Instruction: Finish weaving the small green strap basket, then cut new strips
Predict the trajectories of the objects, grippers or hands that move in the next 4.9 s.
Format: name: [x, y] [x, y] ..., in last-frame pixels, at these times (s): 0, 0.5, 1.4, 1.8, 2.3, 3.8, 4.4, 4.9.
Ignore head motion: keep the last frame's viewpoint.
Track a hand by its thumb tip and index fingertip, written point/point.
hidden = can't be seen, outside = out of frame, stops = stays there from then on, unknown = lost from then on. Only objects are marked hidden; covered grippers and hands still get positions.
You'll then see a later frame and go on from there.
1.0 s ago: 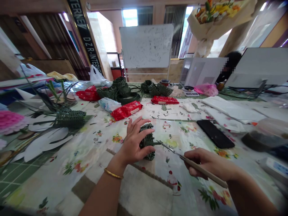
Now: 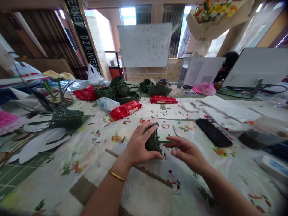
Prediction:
small green woven strap basket: [153, 140] [162, 149] [162, 153] [163, 156] [163, 157] [166, 156] [165, 155] [164, 158]
left hand: [163, 159]/[159, 127] [164, 151]/[162, 131] [161, 171]/[162, 132] [162, 173]/[163, 137] [163, 170]/[163, 137] [167, 166]/[164, 137] [167, 169]/[166, 138] [164, 174]/[166, 140]
right hand: [171, 149]/[167, 140] [174, 146]/[169, 142] [186, 156]/[180, 149] [186, 154]/[182, 153] [177, 150]/[183, 152] [175, 151]/[182, 154] [177, 149]/[182, 155] [186, 159]/[174, 159]

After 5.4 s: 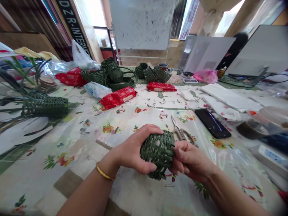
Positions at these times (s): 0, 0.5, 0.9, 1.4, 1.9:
small green woven strap basket: [158, 154] [162, 154] [163, 156] [162, 155] [155, 146]
left hand: [155, 172]/[164, 135] [160, 173]/[168, 136] [161, 177]/[169, 139] [159, 174]/[168, 140] [155, 162]/[161, 132]
right hand: [177, 149]/[180, 164] [184, 151]/[179, 159] [188, 163]/[176, 165] [176, 158]/[178, 167] [170, 150]/[168, 154]

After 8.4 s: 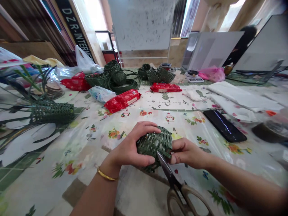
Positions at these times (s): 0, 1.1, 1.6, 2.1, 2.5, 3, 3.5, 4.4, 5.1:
small green woven strap basket: [155, 147] [161, 145] [166, 151] [166, 150] [166, 149] [156, 144] [167, 144] [164, 145] [165, 147]
left hand: [156, 163]/[161, 132] [160, 161]/[168, 133] [165, 170]/[171, 136] [167, 165]/[170, 134] [166, 165]/[170, 134] [149, 139]/[154, 118] [156, 128]/[155, 122] [150, 124]/[151, 125] [154, 128]/[150, 126]
right hand: [170, 163]/[171, 164] [172, 153]/[174, 158] [182, 159]/[178, 166] [181, 152]/[174, 156] [176, 151]/[181, 160] [178, 135]/[176, 131] [174, 133]/[170, 127] [173, 133]/[166, 125] [175, 136]/[168, 124]

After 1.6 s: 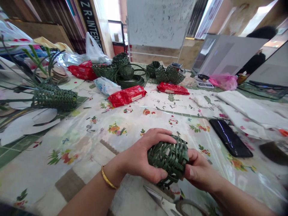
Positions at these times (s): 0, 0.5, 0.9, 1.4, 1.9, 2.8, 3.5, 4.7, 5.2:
small green woven strap basket: [168, 158] [169, 157] [169, 156] [158, 149] [168, 150] [165, 150] stops
left hand: [164, 179]/[176, 144] [167, 174]/[176, 141] [166, 174]/[175, 141] [152, 142]/[160, 121] [159, 131]/[159, 124] [153, 126]/[153, 126] [156, 130]/[152, 127] [153, 128]/[151, 128] [155, 130]/[151, 131]
right hand: [186, 171]/[179, 176] [186, 164]/[176, 165] [181, 161]/[183, 170] [184, 143]/[181, 138] [177, 138]/[173, 131] [176, 138]/[169, 129] [178, 142]/[171, 128] [179, 142]/[174, 129] [179, 143]/[174, 129]

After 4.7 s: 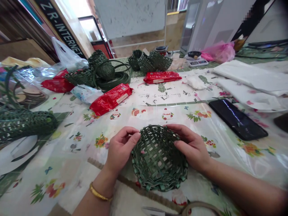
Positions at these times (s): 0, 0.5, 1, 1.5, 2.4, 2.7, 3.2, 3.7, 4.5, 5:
small green woven strap basket: [159, 158] [159, 160] [158, 159] [159, 162] [158, 153] [151, 146] [145, 141] [142, 141] [149, 154] [152, 152]
scissors with gray-brown handles: [181, 211] [181, 211] [181, 211] [181, 211] [181, 211] [181, 211] [218, 201] [207, 129] stops
left hand: [139, 133]/[139, 133] [143, 135]/[140, 137] [139, 131]/[141, 131] [141, 133]/[139, 135] [138, 140]/[139, 150] [131, 138]/[135, 130] [126, 144]/[130, 130] [128, 142]/[130, 132] [135, 140]/[139, 130] [129, 130]/[137, 126]
right hand: [175, 142]/[166, 128] [175, 143]/[166, 128] [174, 141]/[166, 128] [174, 140]/[165, 129] [168, 141]/[161, 129] [191, 182]/[186, 170] [228, 207]/[220, 198] [188, 184]/[180, 184] [159, 120]/[157, 119] [163, 131]/[160, 134]

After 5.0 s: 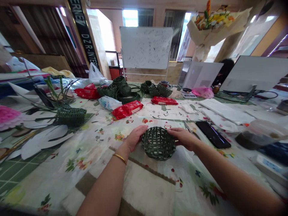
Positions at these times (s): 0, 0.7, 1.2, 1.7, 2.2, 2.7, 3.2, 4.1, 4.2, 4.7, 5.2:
small green woven strap basket: [158, 143] [162, 145] [162, 146] [161, 145] [161, 146] [167, 147] [166, 149] [165, 137] [164, 137] [161, 142] [160, 143]
left hand: [148, 126]/[150, 127] [150, 132]/[152, 130] [150, 132]/[153, 130] [151, 132]/[152, 129] [152, 130]/[151, 129] [150, 127]/[151, 126] [160, 133]/[160, 132] [144, 124]/[149, 121] [148, 124]/[152, 122] [156, 130]/[154, 128] [152, 131]/[152, 129]
right hand: [166, 131]/[164, 134] [169, 135]/[174, 139] [167, 139]/[173, 141] [165, 134]/[167, 137] [171, 143]/[165, 130] [173, 135]/[167, 129] [174, 140]/[165, 132] [183, 123]/[175, 123] [181, 123]/[171, 123] [171, 133]/[168, 128] [172, 140]/[166, 130]

